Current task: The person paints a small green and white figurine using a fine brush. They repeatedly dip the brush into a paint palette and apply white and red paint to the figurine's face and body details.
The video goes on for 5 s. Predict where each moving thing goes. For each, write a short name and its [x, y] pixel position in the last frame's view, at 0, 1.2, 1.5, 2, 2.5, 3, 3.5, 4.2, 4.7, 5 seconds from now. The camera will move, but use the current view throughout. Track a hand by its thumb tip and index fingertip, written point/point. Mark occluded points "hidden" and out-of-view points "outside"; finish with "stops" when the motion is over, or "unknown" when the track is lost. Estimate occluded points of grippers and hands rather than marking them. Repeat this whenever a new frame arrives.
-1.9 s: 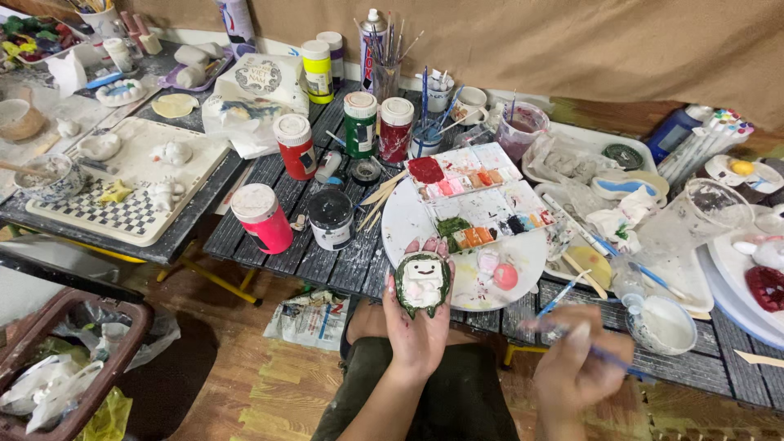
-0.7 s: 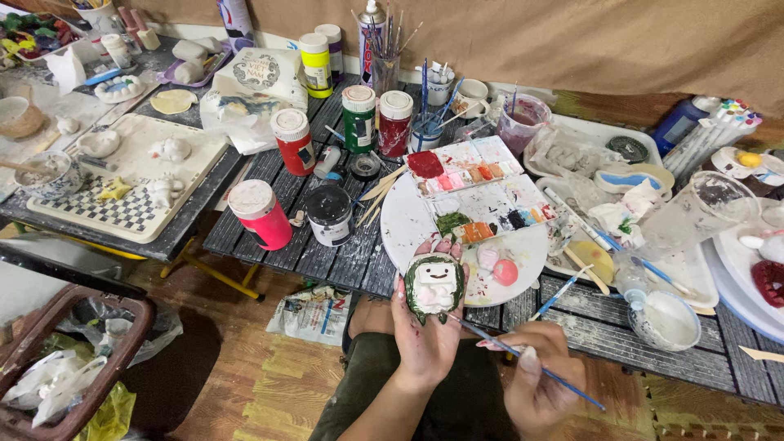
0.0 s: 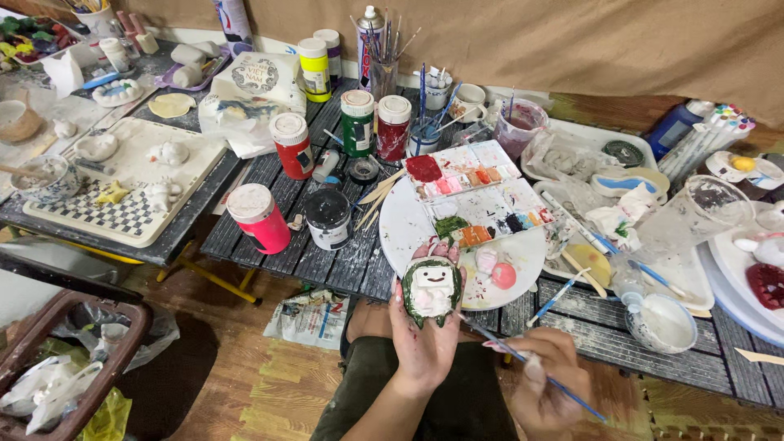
fine blue-handled paintbrush: [529, 365] [479, 183] [481, 181] [541, 328] [524, 334] [523, 326] [525, 339] stops
right hand: [535, 359]/[544, 360] [480, 185]/[486, 183] [489, 186]/[492, 182] [552, 324]/[557, 329] [528, 329]/[538, 331] [538, 317]/[535, 324] [534, 329]/[535, 335] [538, 333]/[541, 336] stops

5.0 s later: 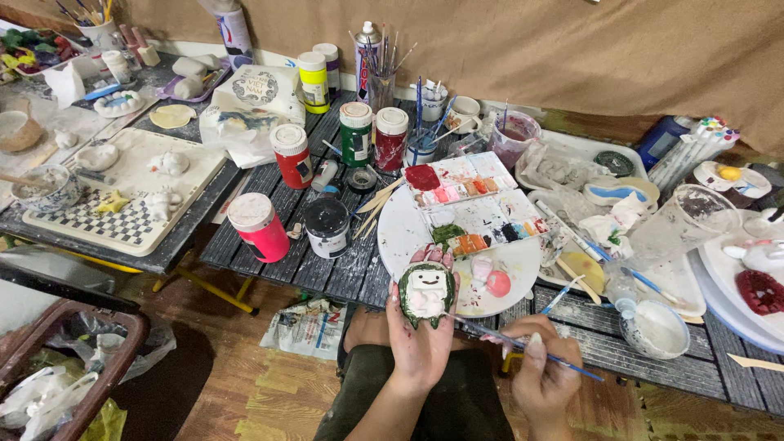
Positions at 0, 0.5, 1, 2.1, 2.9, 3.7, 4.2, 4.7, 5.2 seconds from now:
fine blue-handled paintbrush: [524, 347] [529, 350] [517, 348] [479, 189] [559, 301] [513, 345] [514, 348] [526, 229] [480, 193]
right hand: [532, 338]/[537, 344] [534, 339]/[526, 338] [518, 342]/[529, 345] [481, 189]/[484, 186] [557, 293]/[560, 294] [518, 345]/[532, 345] [517, 347]/[530, 348] [526, 229]/[531, 227] [484, 195]/[490, 192]

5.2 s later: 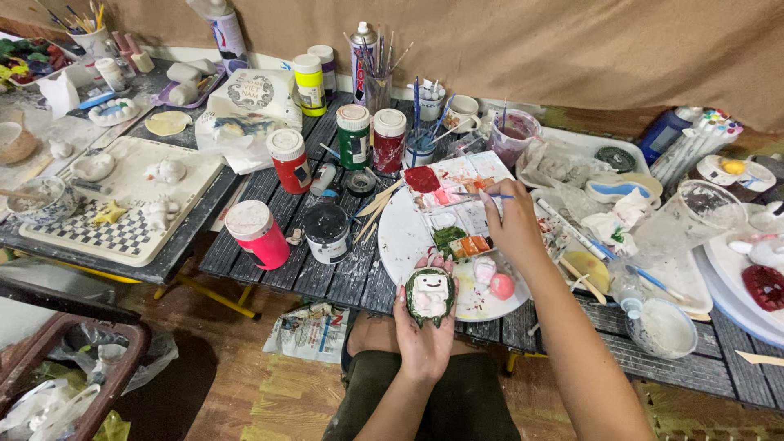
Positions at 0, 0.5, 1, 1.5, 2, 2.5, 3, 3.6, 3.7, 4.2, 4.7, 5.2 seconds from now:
fine blue-handled paintbrush: [483, 195] [549, 327] [553, 359] [596, 374] [542, 385] [530, 382] [533, 376] [527, 380] [525, 377] [531, 372] [514, 382] [527, 369]
right hand: [486, 197]/[492, 194] [565, 324]/[571, 329] [561, 354]/[575, 355] [607, 372]/[618, 377] [552, 386]/[569, 389] [534, 381]/[547, 385] [538, 376]/[552, 379] [525, 376]/[541, 379] [526, 374]/[540, 375] [537, 372]/[554, 373] [513, 376]/[528, 382] [540, 364]/[544, 372]

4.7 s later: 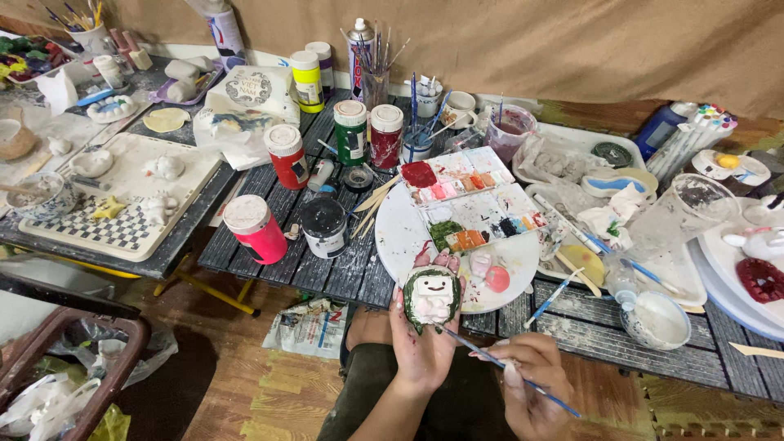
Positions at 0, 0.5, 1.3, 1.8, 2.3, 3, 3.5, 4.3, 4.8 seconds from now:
fine blue-handled paintbrush: [508, 370] [521, 357] [511, 368] [511, 367] [500, 356] [500, 357] [497, 360] [515, 363] [519, 363]
right hand: [507, 364]/[522, 370] [534, 351]/[538, 359] [513, 361]/[524, 366] [514, 363]/[527, 365] [503, 355]/[517, 358] [507, 356]/[518, 363] [502, 361]/[514, 362] [520, 361]/[532, 363] [526, 355]/[535, 359]

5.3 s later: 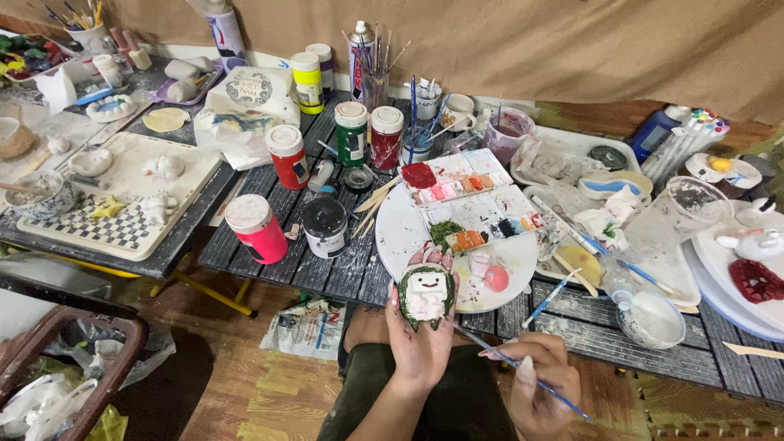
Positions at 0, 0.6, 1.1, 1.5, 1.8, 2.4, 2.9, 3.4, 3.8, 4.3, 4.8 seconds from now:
green and white smiling figurine: [426, 295] [424, 293] [415, 287] [415, 285] [416, 287] [416, 284] [417, 285] [416, 272] [418, 266] [416, 273] [412, 278]
fine blue-handled paintbrush: [517, 367] [521, 367] [600, 351] [560, 312] [530, 299] [539, 294] [543, 118] [515, 109] [516, 118] [587, 194] [602, 217]
left hand: [392, 287]/[421, 253] [391, 285]/[421, 251] [386, 276]/[412, 247] [387, 277]/[409, 250] [389, 282]/[408, 254] [390, 278]/[411, 250] [390, 278]/[412, 251] [389, 265]/[409, 241] [392, 258]/[413, 234] [389, 268]/[410, 240] [385, 273]/[406, 244]
right hand: [522, 359]/[534, 365] [530, 360]/[538, 361] [608, 344]/[610, 354] [555, 313]/[561, 306] [526, 307]/[532, 299] [550, 303]/[549, 294] [543, 115]/[541, 113] [515, 110]/[513, 107] [512, 112]/[522, 114] [605, 174]/[606, 181] [628, 203]/[622, 213]

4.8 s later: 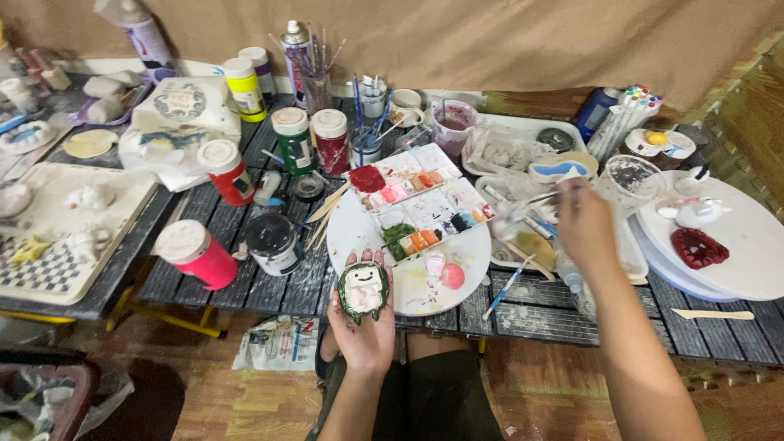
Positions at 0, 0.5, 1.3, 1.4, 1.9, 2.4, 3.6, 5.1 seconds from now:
green and white smiling figurine: [364, 290] [352, 300] [356, 302] [356, 303] [359, 306] [373, 317] [374, 317] [363, 314]
fine blue-handled paintbrush: [541, 201] [560, 209] [444, 264] [436, 261] [493, 276] [478, 395] [464, 401] [515, 382]
left hand: [334, 290]/[353, 256] [322, 302]/[341, 267] [325, 303]/[346, 266] [325, 302]/[346, 266] [325, 308]/[349, 268] [335, 321]/[363, 271] [335, 319]/[364, 271] [329, 319]/[353, 269]
right hand: [562, 185]/[559, 194] [577, 207]/[577, 208] [442, 270]/[437, 261] [438, 267]/[432, 260] [506, 272]/[488, 267] [471, 387]/[471, 386] [463, 387]/[448, 388] [497, 361]/[497, 366]

